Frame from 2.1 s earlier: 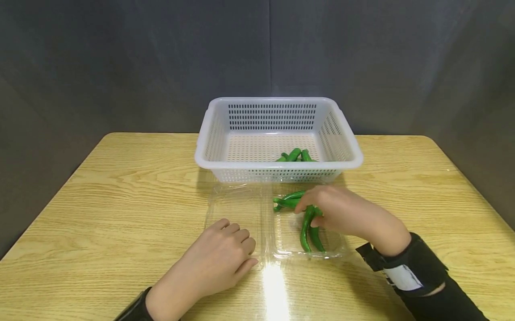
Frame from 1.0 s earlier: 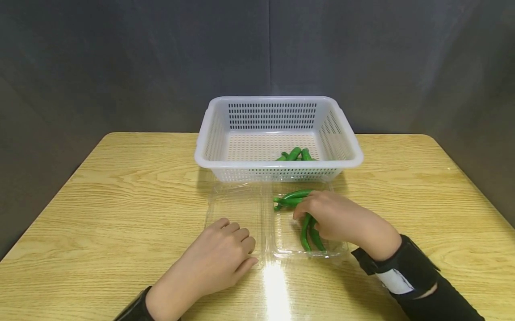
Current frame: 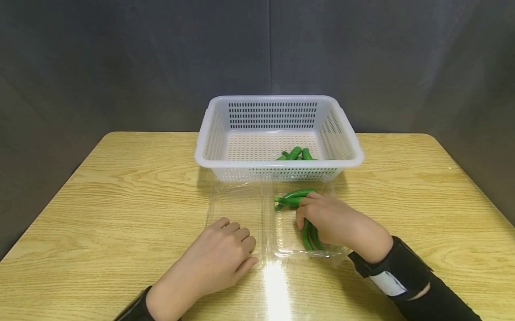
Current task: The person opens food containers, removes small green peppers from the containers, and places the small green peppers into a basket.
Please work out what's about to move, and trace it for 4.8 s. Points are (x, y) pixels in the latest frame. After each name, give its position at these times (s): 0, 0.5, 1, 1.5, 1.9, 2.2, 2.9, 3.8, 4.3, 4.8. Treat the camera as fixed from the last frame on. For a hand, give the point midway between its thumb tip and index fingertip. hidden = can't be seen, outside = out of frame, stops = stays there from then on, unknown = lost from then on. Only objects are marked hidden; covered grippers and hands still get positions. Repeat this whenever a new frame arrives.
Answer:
pair of small green peppers: (310, 231) (308, 230) (307, 229) (304, 225) (301, 221) (297, 215) (293, 201) (302, 178) (312, 167) (320, 162)
right hand: (310, 223) (309, 222) (308, 222) (305, 221) (301, 219) (299, 211) (295, 196) (308, 169) (316, 162) (325, 158)

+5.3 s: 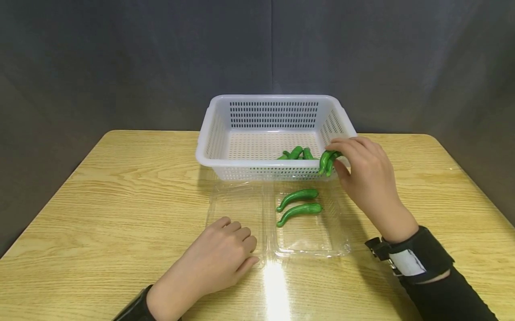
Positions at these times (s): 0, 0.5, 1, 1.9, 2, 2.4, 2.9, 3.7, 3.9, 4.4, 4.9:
pair of small green peppers: (327, 160) (333, 157) (334, 157) (313, 156) (313, 156) (313, 156) hidden hidden hidden hidden hidden
right hand: (331, 154) (336, 153) (336, 153) (332, 152) (332, 152) (328, 153) (318, 162) (306, 176) (303, 179) (296, 187) (293, 200)

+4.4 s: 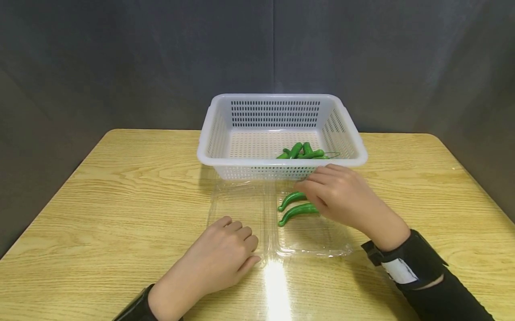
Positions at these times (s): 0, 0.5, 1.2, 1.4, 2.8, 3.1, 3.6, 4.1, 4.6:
right hand: (297, 186) (294, 200) (299, 204) (299, 205) (299, 207) (300, 207) (301, 206) (302, 204) (304, 197)

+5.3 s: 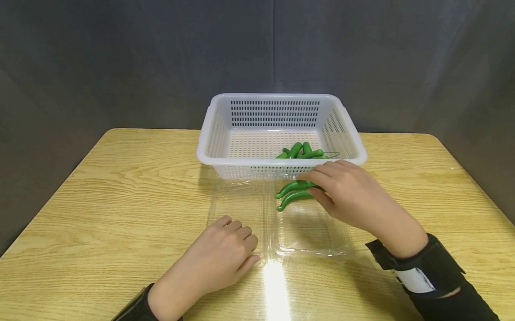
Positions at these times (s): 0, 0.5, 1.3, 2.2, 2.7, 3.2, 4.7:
small green pepper: (298, 185) (305, 170) (323, 151) (331, 149) (328, 151) (325, 152) hidden
right hand: (304, 183) (309, 169) (328, 153) (336, 151) (333, 151) stops

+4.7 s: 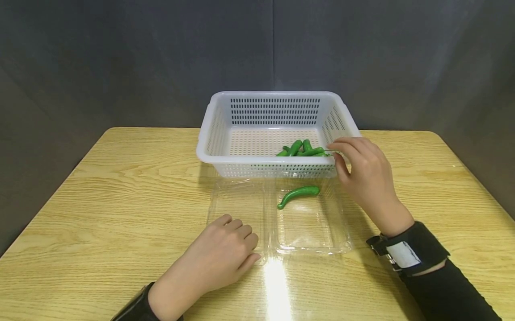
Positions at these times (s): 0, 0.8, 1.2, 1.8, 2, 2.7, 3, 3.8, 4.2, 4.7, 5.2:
right hand: (332, 151) (322, 156) (315, 166) (302, 182) (302, 185) (301, 192) stops

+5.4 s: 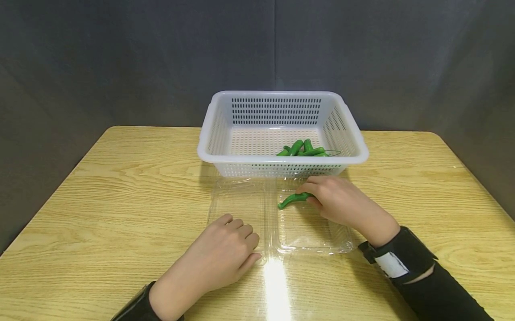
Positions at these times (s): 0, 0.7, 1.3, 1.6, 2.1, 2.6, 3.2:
small green pepper: (299, 196) (303, 191) (314, 190) (315, 185) (315, 171) (319, 149) (322, 150)
right hand: (302, 195) (307, 189) (316, 187) (318, 184) (320, 171) (327, 153) (330, 153)

